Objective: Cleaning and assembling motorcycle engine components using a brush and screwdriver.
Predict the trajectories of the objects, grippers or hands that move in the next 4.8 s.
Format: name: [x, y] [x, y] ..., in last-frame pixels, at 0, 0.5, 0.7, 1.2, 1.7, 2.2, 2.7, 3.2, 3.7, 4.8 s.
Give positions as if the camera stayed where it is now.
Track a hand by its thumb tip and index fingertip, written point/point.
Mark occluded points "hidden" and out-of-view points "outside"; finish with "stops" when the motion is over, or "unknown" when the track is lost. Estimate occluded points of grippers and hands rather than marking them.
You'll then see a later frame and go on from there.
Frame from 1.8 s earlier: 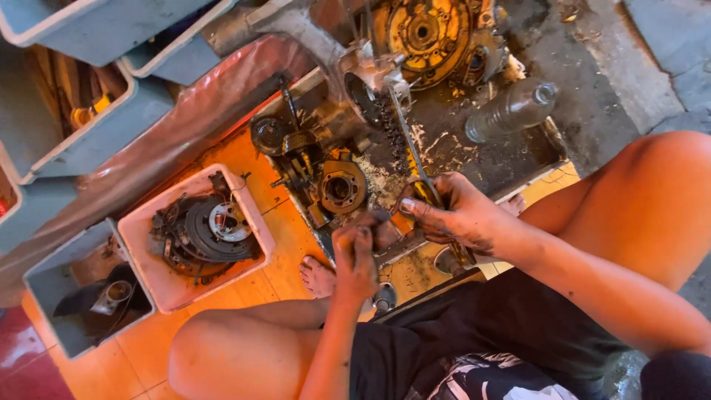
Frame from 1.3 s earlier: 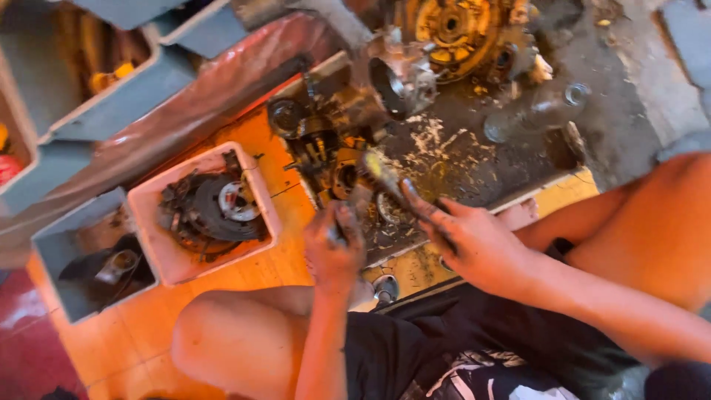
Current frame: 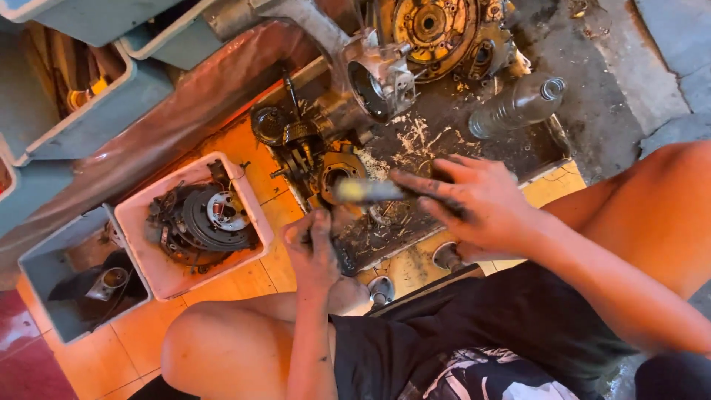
wire brush with yellow and black handle: [398, 193] [407, 199] [415, 184] [394, 204] [417, 182] [377, 223] [385, 232] [394, 248] [397, 256] [406, 203]
curved metal brake shoe: [331, 236] [338, 231] [336, 213] [340, 211] [323, 233] [356, 245] [353, 247] [347, 250] [360, 255] [355, 253]
left hand: [319, 214]/[330, 246] [318, 231]/[336, 215] [311, 206]/[356, 219] [342, 196]/[354, 182] [284, 192]/[335, 195] [309, 192]/[344, 219] [301, 203]/[334, 214] [307, 204]/[349, 207] [328, 206]/[365, 237] [321, 194]/[353, 214]
right hand: [422, 198]/[399, 187] [410, 201]/[410, 198] [420, 186]/[417, 175] [418, 212]/[408, 199] [430, 201]/[420, 187] [420, 226]/[377, 216] [417, 235]/[378, 224] [430, 253]/[385, 237] [432, 257]/[405, 247] [431, 213]/[412, 182]

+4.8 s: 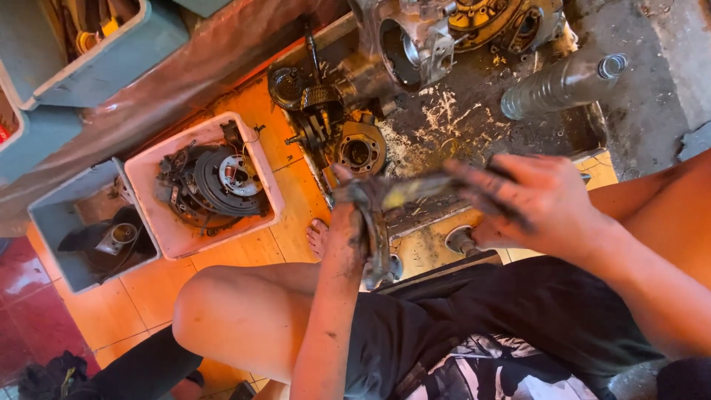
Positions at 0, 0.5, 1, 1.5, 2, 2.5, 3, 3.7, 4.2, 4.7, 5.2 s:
wire brush with yellow and black handle: [442, 184] [393, 236] [390, 213] [392, 240] [394, 255] [386, 273] [389, 256] [387, 201] [413, 177] [401, 196] [382, 165]
curved metal brake shoe: [374, 231] [369, 224] [368, 213] [338, 202] [331, 203] [315, 203] [304, 209] [316, 211] [327, 205] [310, 182] [283, 165]
left hand: [344, 167]/[375, 191] [303, 197]/[359, 182] [315, 202]/[355, 187] [291, 210]/[334, 181] [275, 200]/[312, 175] [256, 181]/[290, 156] [256, 175]/[288, 195] [326, 168]/[326, 205] [347, 169]/[312, 190] [320, 155]/[321, 177] [291, 141]/[299, 149]
right hand: [466, 198]/[453, 163] [429, 260]/[400, 219] [417, 236]/[388, 212] [414, 264]/[391, 246] [415, 264]/[399, 267] [423, 275]/[422, 274] [430, 235]/[410, 213] [405, 221]/[387, 197] [410, 193]/[392, 172] [406, 223]/[404, 226] [420, 190]/[416, 185]

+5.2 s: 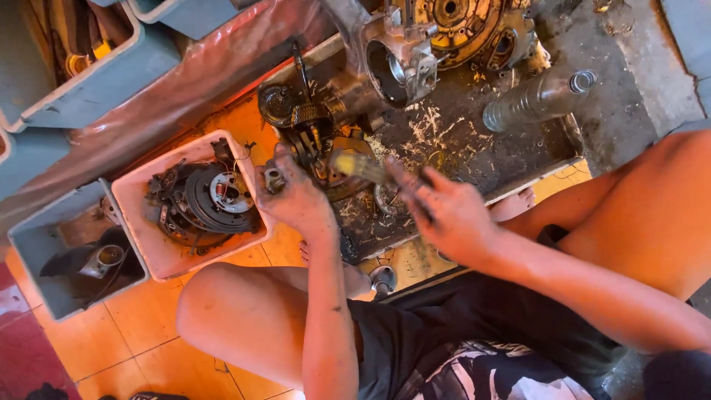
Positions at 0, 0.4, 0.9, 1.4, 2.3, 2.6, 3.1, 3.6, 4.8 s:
wire brush with yellow and black handle: [384, 176] [393, 209] [358, 234] [378, 222] [437, 208] [431, 206] stops
curved metal brake shoe: [278, 181] [321, 204] [305, 209] [281, 236] [320, 245] [310, 244] [321, 241] [340, 239] [370, 261]
curved metal brake shoe: [380, 200] [380, 200] [380, 200] [380, 200] [380, 200] [380, 200] [380, 200] [403, 180] [381, 255]
left hand: [285, 158]/[293, 166] [281, 156]/[303, 175] [280, 147]/[308, 155] [246, 198]/[266, 186] [290, 201]/[325, 203] [282, 229]/[302, 204] [321, 205]/[322, 202] [340, 211]/[329, 207] [362, 265]/[363, 234]
right hand: [410, 201]/[406, 197] [404, 216]/[402, 213] [401, 248]/[383, 238] [421, 221]/[388, 206] [460, 203]/[456, 174] [458, 212]/[455, 189] [387, 216]/[394, 201] [421, 175]/[432, 176] [398, 282]/[390, 258]

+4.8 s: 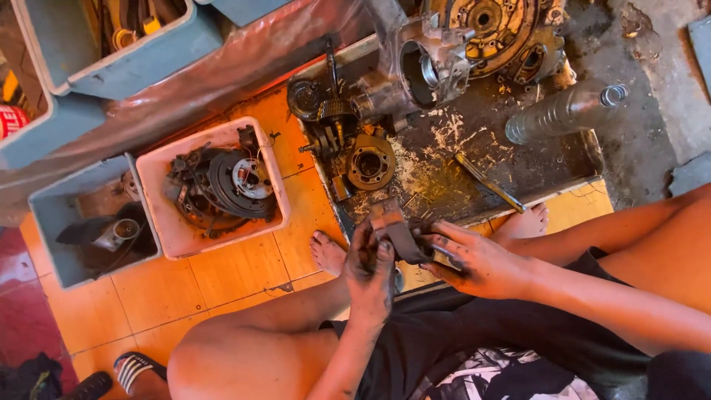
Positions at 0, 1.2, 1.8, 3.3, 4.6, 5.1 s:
curved metal brake shoe: [393, 239] [392, 240] [390, 243] [286, 260] [370, 272] [380, 262]
curved metal brake shoe: [409, 228] [405, 229] [406, 236] [302, 246] [380, 242] [391, 234]
left hand: [386, 240]/[387, 214] [382, 243]/[386, 225] [382, 239]/[387, 219] [289, 251]/[276, 234] [369, 287]/[372, 225] [376, 277]/[365, 215]
right hand: [416, 265]/[410, 241] [420, 262]/[419, 245] [416, 264]/[420, 243] [431, 230]/[425, 211] [455, 241]/[456, 212] [453, 256]/[436, 230]

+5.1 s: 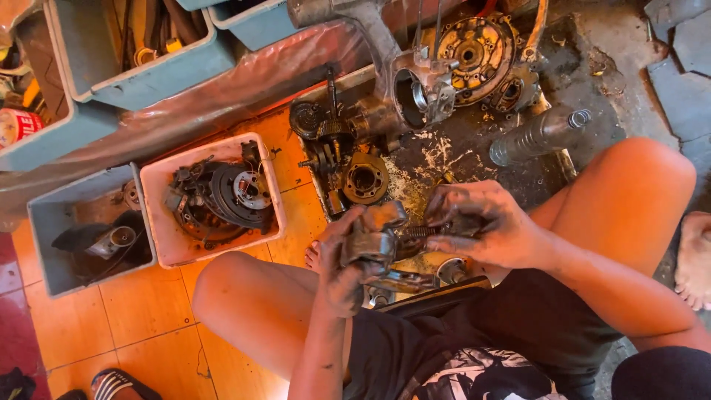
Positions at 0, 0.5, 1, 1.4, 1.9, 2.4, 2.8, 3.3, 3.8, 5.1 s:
curved metal brake shoe: [372, 253] [387, 255] [393, 254] [390, 254] [388, 253] [383, 247] [380, 248] [367, 229] [377, 233] [387, 195]
curved metal brake shoe: [383, 219] [398, 220] [405, 221] [403, 220] [407, 223] [401, 214] [392, 210] [386, 206] [395, 209] [385, 167]
small coil spring: [416, 232] [431, 220] [441, 216] [433, 226] [425, 234] [422, 230] [428, 218] [422, 219] [429, 229] [429, 200]
left hand: [368, 268]/[360, 209] [407, 261]/[401, 219] [406, 259]/[402, 220] [402, 261]/[402, 234] [394, 264]/[391, 212] [372, 251]/[379, 197] [373, 223]/[373, 182] [359, 239]/[369, 185] [370, 240]/[383, 187] [402, 195]/[386, 174]
right hand: [439, 246]/[424, 220] [430, 224]/[435, 225] [429, 221]/[435, 220] [436, 235]/[437, 232] [452, 229]/[434, 221] [430, 233]/[424, 221] [439, 218]/[422, 208] [429, 216]/[417, 208] [439, 228]/[426, 222] [432, 217]/[435, 199]

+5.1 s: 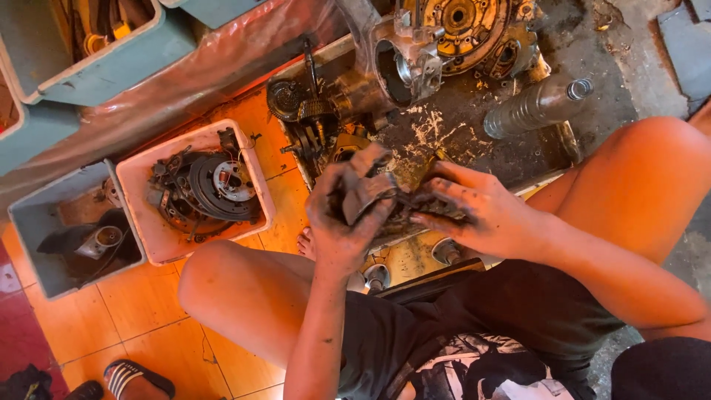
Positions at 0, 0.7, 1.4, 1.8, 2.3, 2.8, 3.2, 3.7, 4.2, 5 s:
curved metal brake shoe: [367, 200] [385, 217] [363, 196] [363, 214] [347, 216] [357, 239] [370, 209] [355, 203] [353, 213] [364, 234]
curved metal brake shoe: [362, 169] [377, 184] [355, 166] [359, 181] [347, 179] [375, 205] [388, 176] [363, 181] [363, 193] [376, 194]
small coil spring: [413, 201] [415, 194] [406, 195] [400, 196] [397, 201] [404, 222] [405, 204] [406, 182] [401, 178] hidden
left hand: [383, 198]/[364, 177] [399, 218]/[372, 184] [376, 199]/[355, 180] [378, 218]/[358, 192] [365, 221]/[345, 194] [376, 246]/[366, 209] [388, 222]/[369, 169] [318, 177]/[338, 167] [305, 201]/[331, 190] [311, 245]/[337, 210]
right hand: [417, 220]/[419, 201] [415, 215]/[399, 194] [404, 228]/[402, 203] [410, 237]/[393, 202] [422, 205]/[397, 183] [402, 213]/[384, 193] [399, 213]/[382, 185] [398, 190]/[396, 154] [405, 186]/[404, 164] [390, 212]/[377, 187]

